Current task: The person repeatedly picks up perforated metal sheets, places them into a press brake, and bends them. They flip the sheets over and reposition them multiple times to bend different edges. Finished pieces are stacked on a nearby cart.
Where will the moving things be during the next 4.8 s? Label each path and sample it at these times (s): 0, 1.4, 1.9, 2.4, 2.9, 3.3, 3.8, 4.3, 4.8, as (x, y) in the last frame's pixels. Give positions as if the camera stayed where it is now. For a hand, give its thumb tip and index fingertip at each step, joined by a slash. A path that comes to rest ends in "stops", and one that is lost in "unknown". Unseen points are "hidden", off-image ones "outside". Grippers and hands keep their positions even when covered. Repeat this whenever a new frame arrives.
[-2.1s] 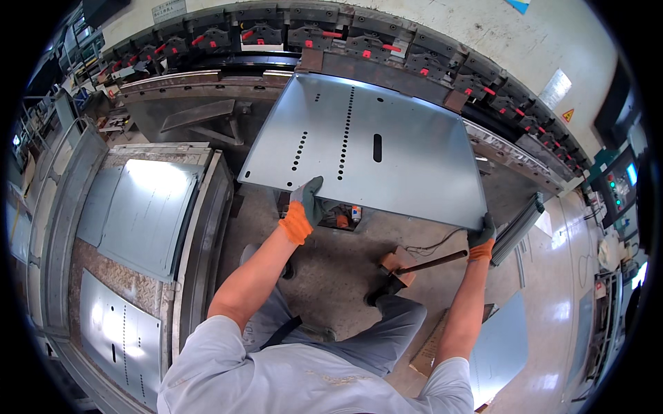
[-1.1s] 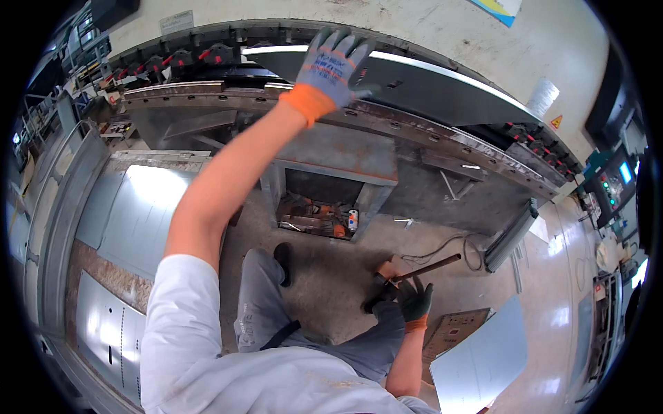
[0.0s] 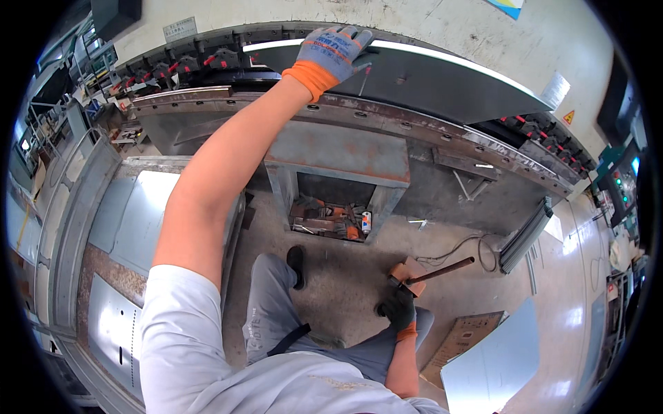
perforated metal sheet: (399, 79) (130, 268) (105, 334) (123, 345) hidden hidden hidden hidden hidden
perforated metal sheet: (493, 362) (493, 362) (493, 362) (493, 362) (493, 362) (493, 362) (505, 316) (503, 321) (508, 315)
left hand: (365, 63)/(362, 37) (75, 249)/(73, 256) (125, 384)/(130, 390) (164, 360)/(149, 362) (176, 318)/(161, 313) (243, 245)/(238, 229) (304, 269)/(305, 258) (305, 274)/(307, 259) (315, 274)/(319, 263)
right hand: (408, 296)/(399, 294) (246, 215)/(237, 212) (133, 276)/(136, 263) (283, 245)/(281, 233) (432, 345)/(422, 351) (444, 325)/(434, 327) (448, 322)/(439, 324) (444, 328)/(440, 319) (454, 322)/(448, 320)

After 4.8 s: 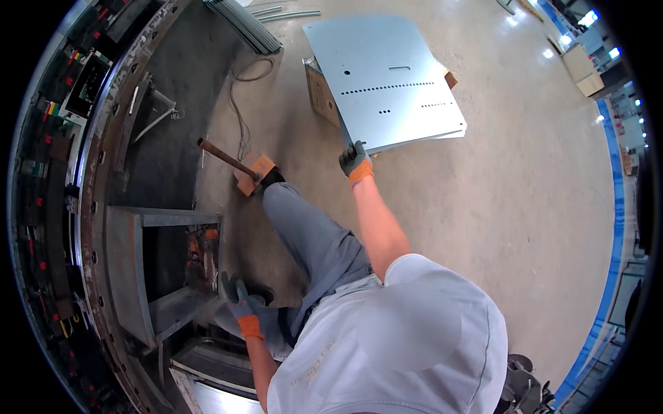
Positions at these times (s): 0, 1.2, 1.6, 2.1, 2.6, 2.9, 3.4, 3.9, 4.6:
perforated metal sheet: (385, 81) (359, 154) (204, 207) (140, 290) (125, 288) (120, 281) (116, 278) (121, 275) (124, 273)
left hand: (241, 286)/(231, 277) (293, 203)/(289, 200) (202, 348)/(196, 333) (193, 374)/(188, 366) (171, 368)/(169, 361) (163, 373)/(159, 361) (160, 369)/(159, 357) (170, 371)/(165, 354) (172, 364)/(167, 355)
right hand: (360, 139)/(353, 145) (433, 185)/(422, 183) (356, 139)/(354, 142) (184, 183)/(187, 180) (171, 166)/(163, 172) (217, 160)/(193, 176) (214, 182)/(200, 175) (212, 179)/(196, 174) (211, 180)/(194, 175)

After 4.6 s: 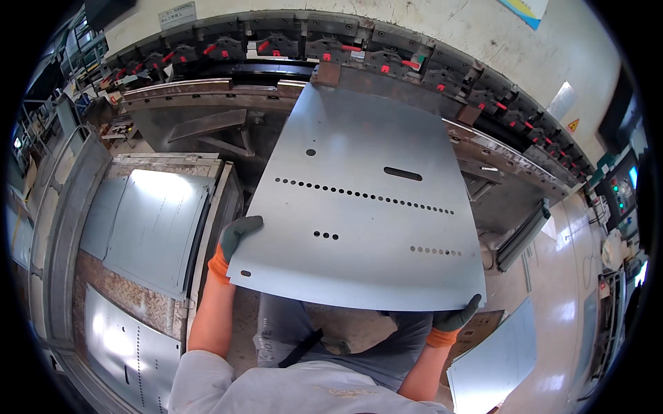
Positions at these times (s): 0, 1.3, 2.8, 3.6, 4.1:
perforated metal sheet: (365, 188) (418, 81) (407, 242) (397, 244) (386, 182)
left hand: (257, 235)/(261, 224) (234, 46)/(283, 55) (353, 299)/(363, 294) (301, 239)/(304, 225) (310, 210)/(322, 204)
right hand: (477, 297)/(471, 276) (489, 274)/(472, 240) (419, 339)/(413, 323) (454, 340)/(453, 330) (503, 253)/(486, 243)

